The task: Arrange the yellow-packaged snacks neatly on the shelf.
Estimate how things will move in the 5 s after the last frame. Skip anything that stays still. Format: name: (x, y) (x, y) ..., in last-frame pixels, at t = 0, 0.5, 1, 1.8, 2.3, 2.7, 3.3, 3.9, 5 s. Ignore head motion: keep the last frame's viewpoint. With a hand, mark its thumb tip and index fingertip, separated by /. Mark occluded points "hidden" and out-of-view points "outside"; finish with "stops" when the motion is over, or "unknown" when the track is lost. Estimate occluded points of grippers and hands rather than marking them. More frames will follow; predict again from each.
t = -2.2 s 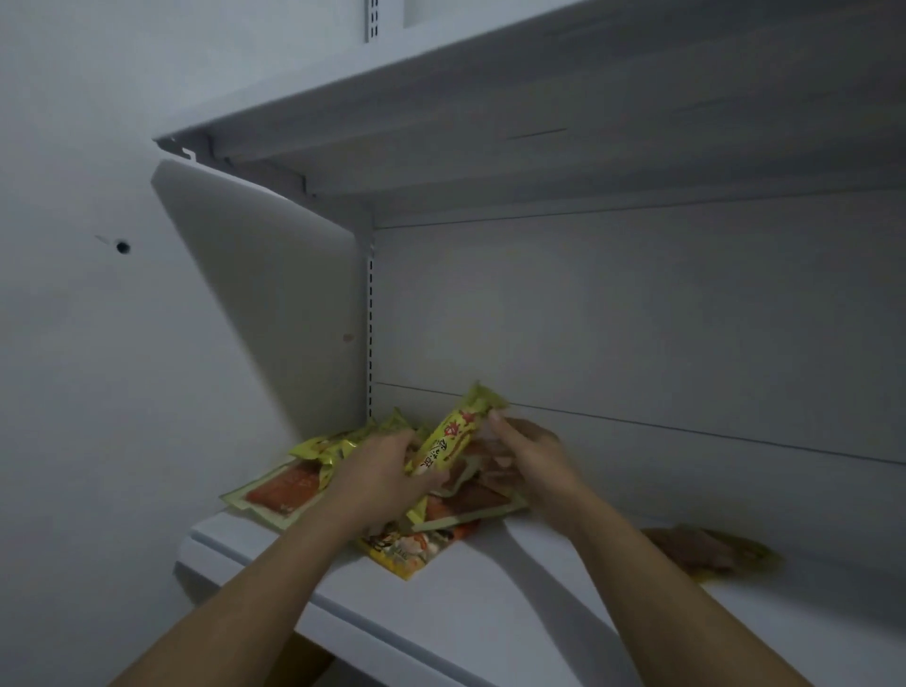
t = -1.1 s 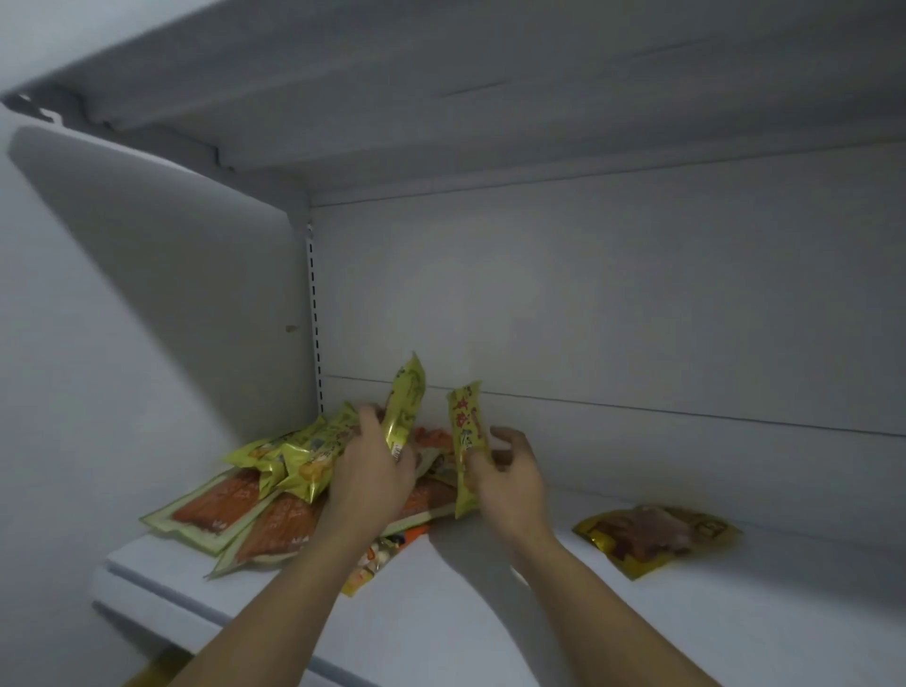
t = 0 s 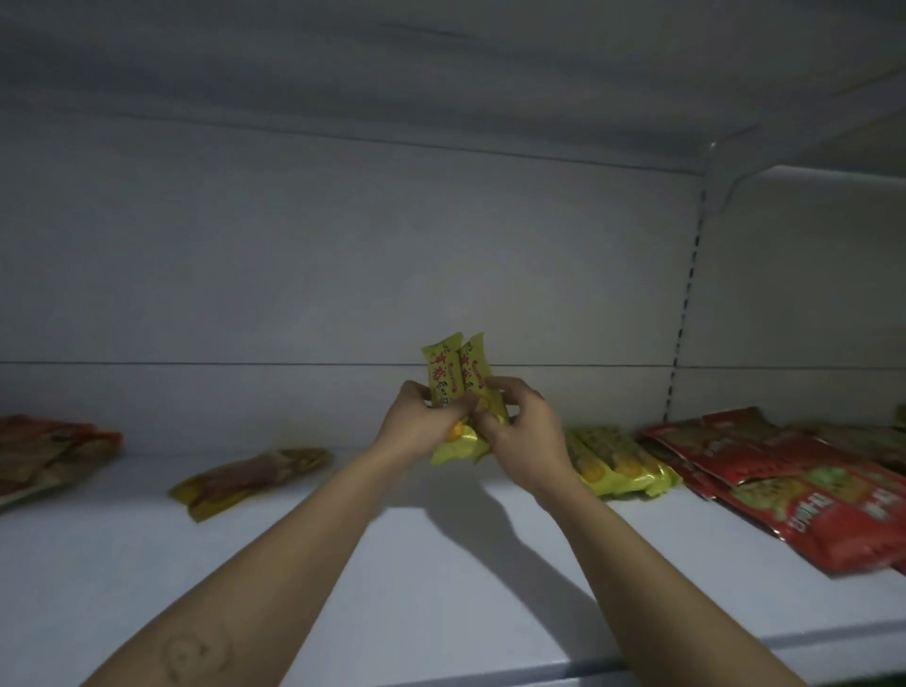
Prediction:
long yellow snack pack: (477, 382) (633, 422) (774, 549) (781, 553) (785, 553) (820, 561) stops
long yellow snack pack: (447, 392) (596, 457) (822, 600) (860, 601) (838, 600) (828, 586) stops
left hand: (474, 391)/(438, 395) (576, 437)/(534, 407) (742, 539)/(696, 522) (751, 561)/(714, 518) (747, 557)/(705, 507) (581, 513)/(541, 456) (3, 550)/outside outside outside
right hand: (475, 408)/(485, 378) (625, 439)/(626, 412) (751, 541)/(741, 516) (754, 547)/(759, 541) (763, 530)/(768, 491) (568, 488)/(582, 414) (56, 543)/(102, 457) outside outside

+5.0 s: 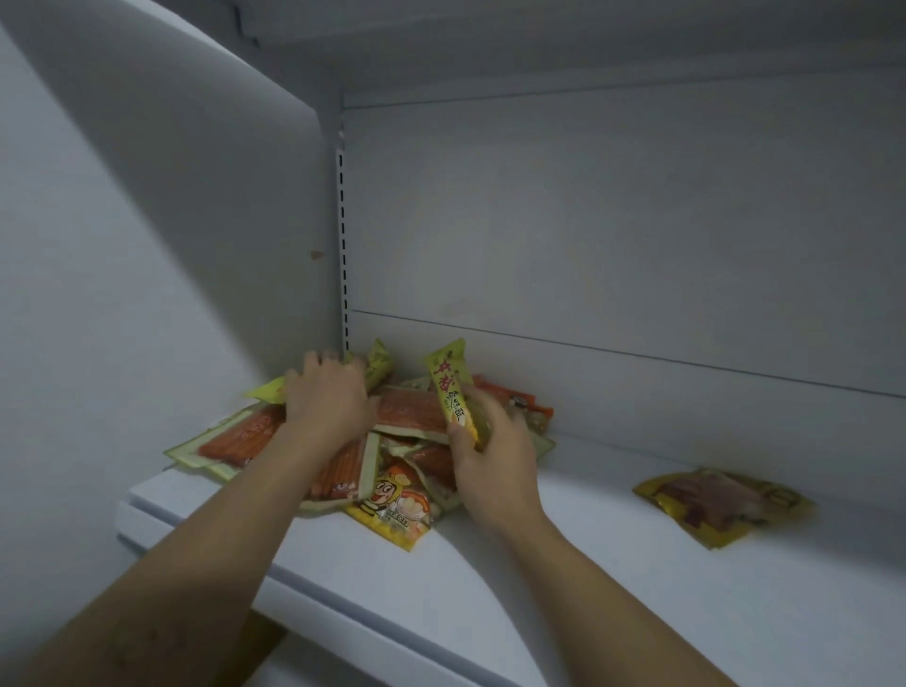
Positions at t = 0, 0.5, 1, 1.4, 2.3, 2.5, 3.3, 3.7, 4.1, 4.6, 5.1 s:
long yellow snack pack: (454, 392) (481, 384) (560, 322) (774, 390) outside outside outside outside hidden hidden hidden
long yellow snack pack: (371, 368) (380, 366) (543, 335) (751, 395) outside outside outside outside outside stops
left hand: (375, 394)/(354, 368) (363, 390)/(347, 367) (546, 344)/(544, 322) (785, 408)/(771, 432) outside outside unknown
right hand: (452, 421)/(459, 379) (483, 413)/(480, 375) (562, 360)/(564, 319) (845, 415)/(845, 390) unknown

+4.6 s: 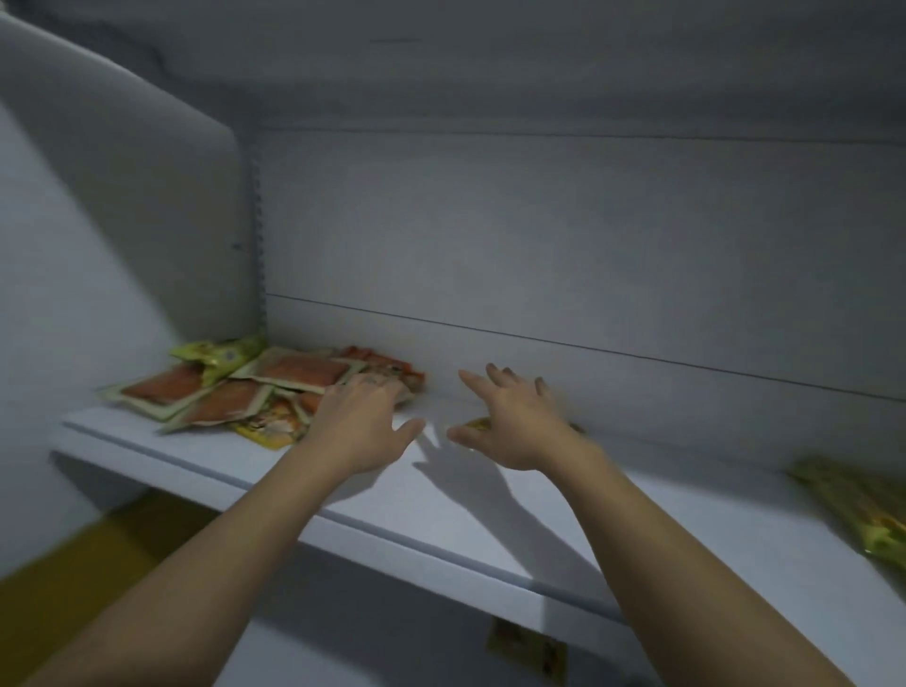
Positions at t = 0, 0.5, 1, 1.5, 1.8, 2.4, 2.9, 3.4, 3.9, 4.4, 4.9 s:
long yellow snack pack: (231, 357) (231, 357) (231, 357) (221, 331) (271, 310) (452, 346) (598, 363) (632, 387) (635, 387) (847, 409) outside
long yellow snack pack: (198, 350) (198, 350) (200, 337) (202, 326) (255, 307) (426, 318) (566, 359) (595, 392) (602, 399) (798, 411) outside
left hand: (425, 415)/(405, 385) (223, 382)/(208, 359) (231, 366)/(196, 350) (212, 350)/(189, 341) (254, 354)/(242, 329) (428, 367)/(422, 352) (592, 372)/(563, 363) (600, 423)/(595, 393) (616, 421)/(604, 405) (811, 444)/(807, 427) outside/(854, 443)
right hand: (446, 425)/(462, 363) (251, 401)/(273, 356) (252, 382)/(270, 352) (239, 381)/(253, 350) (251, 330)/(279, 325) (434, 373)/(458, 345) (582, 390)/(597, 360) (616, 416)/(630, 392) (632, 412)/(644, 392) (835, 428)/(841, 378) outside

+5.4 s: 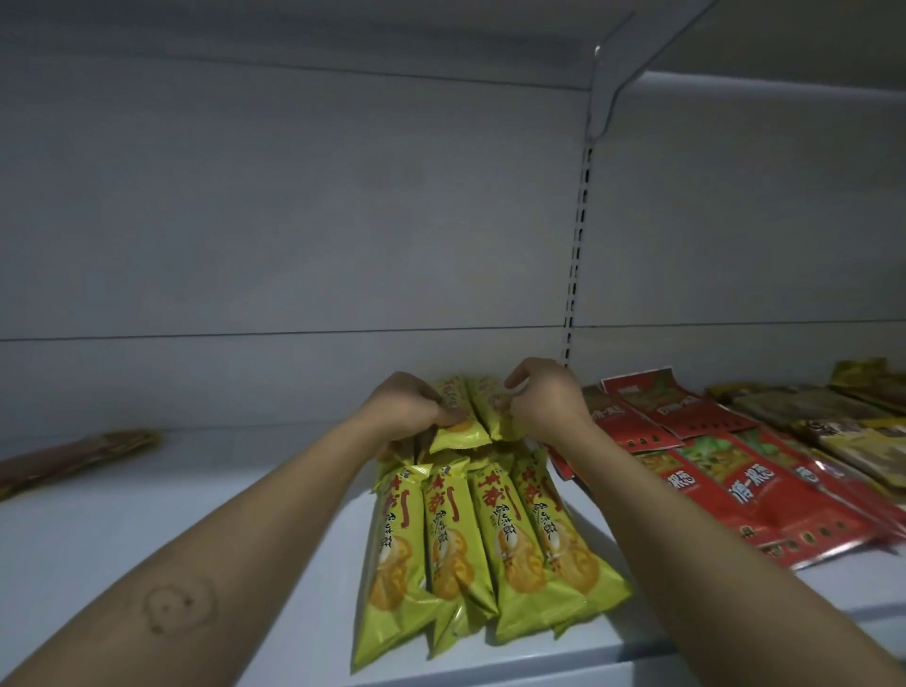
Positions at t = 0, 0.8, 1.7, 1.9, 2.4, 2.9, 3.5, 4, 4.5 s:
left hand: (468, 411)/(445, 416) (367, 397)/(355, 374) outside outside outside outside outside outside outside
right hand: (522, 399)/(508, 384) (410, 392)/(418, 339) outside outside outside outside outside outside outside

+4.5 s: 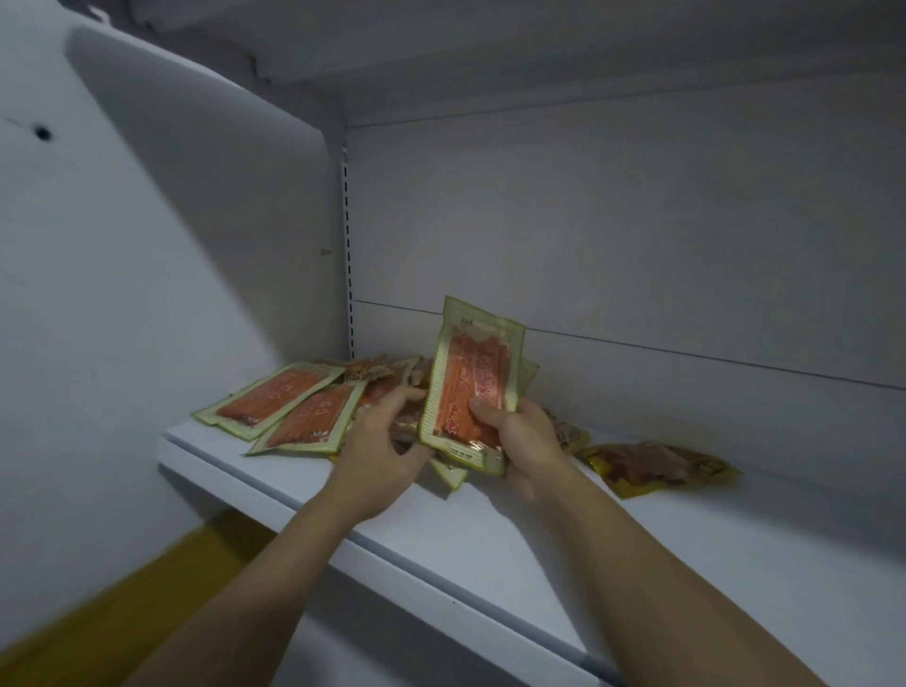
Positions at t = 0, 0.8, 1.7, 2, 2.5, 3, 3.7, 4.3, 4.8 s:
green-edged pack of red sticks: (473, 385) (447, 383) (391, 448) (385, 452) (398, 415) (550, 402) (833, 426) (892, 514) outside
green-edged pack of red sticks: (450, 460) (444, 464) (375, 458) (364, 457) (345, 385) (533, 426) (787, 375) (848, 471) (839, 477)
green-edged pack of red sticks: (311, 418) (360, 386) (390, 374) (381, 369) (403, 336) (570, 308) outside outside outside
green-edged pack of red sticks: (269, 395) (269, 395) (289, 386) (289, 407) (317, 380) (496, 319) (740, 360) hidden hidden
left hand: (441, 434)/(441, 399) (354, 393)/(357, 412) (270, 398)/(260, 379) (274, 417)/(251, 394) (319, 391)/(302, 380) (533, 346)/(545, 355) (834, 424)/(822, 418) outside/(863, 505) (808, 471)/(800, 490)
right hand: (466, 407)/(471, 396) (445, 398)/(443, 394) (388, 395)/(404, 382) (378, 392)/(395, 379) (401, 371)/(410, 361) (571, 345)/(586, 337) outside outside outside/(899, 532)

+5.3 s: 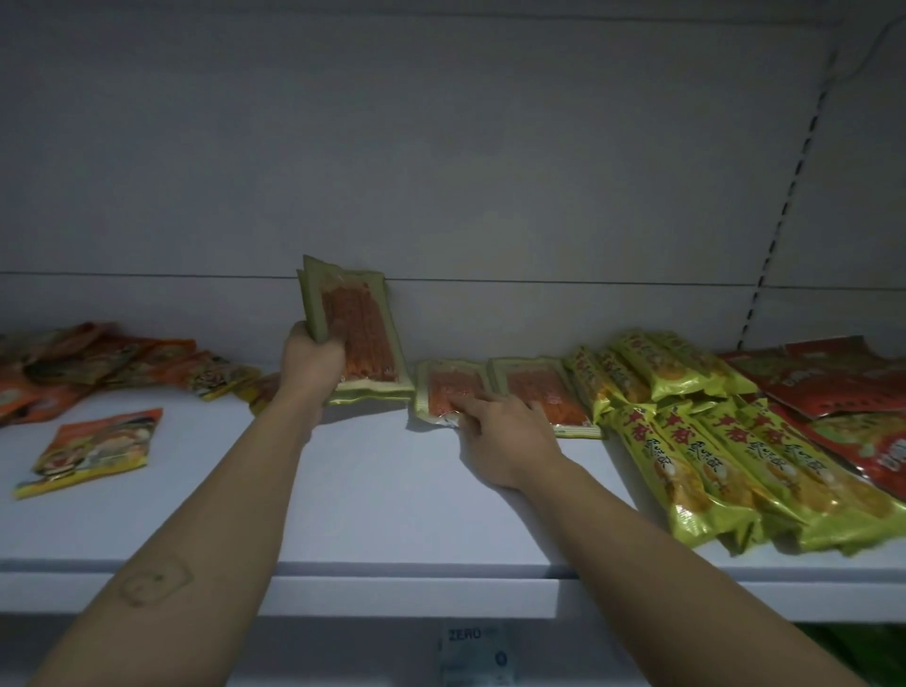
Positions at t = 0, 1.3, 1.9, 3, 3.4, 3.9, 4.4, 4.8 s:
green-edged pack of red sticks: (357, 330) (446, 338) (542, 474) (560, 475) (580, 487) hidden hidden hidden
green-edged pack of red sticks: hidden (416, 321) (474, 461) (473, 460) (478, 470) (478, 470) hidden hidden
left hand: (335, 318)/(333, 319) (425, 331)/(432, 333) (472, 448)/(444, 396) (501, 507)/(490, 437) (335, 453)/(336, 392) outside outside outside
right hand: (464, 413)/(449, 394) (458, 359)/(486, 309) (556, 435)/(562, 410) (532, 472)/(533, 434) (364, 440)/(399, 377) outside/(10, 376) outside outside

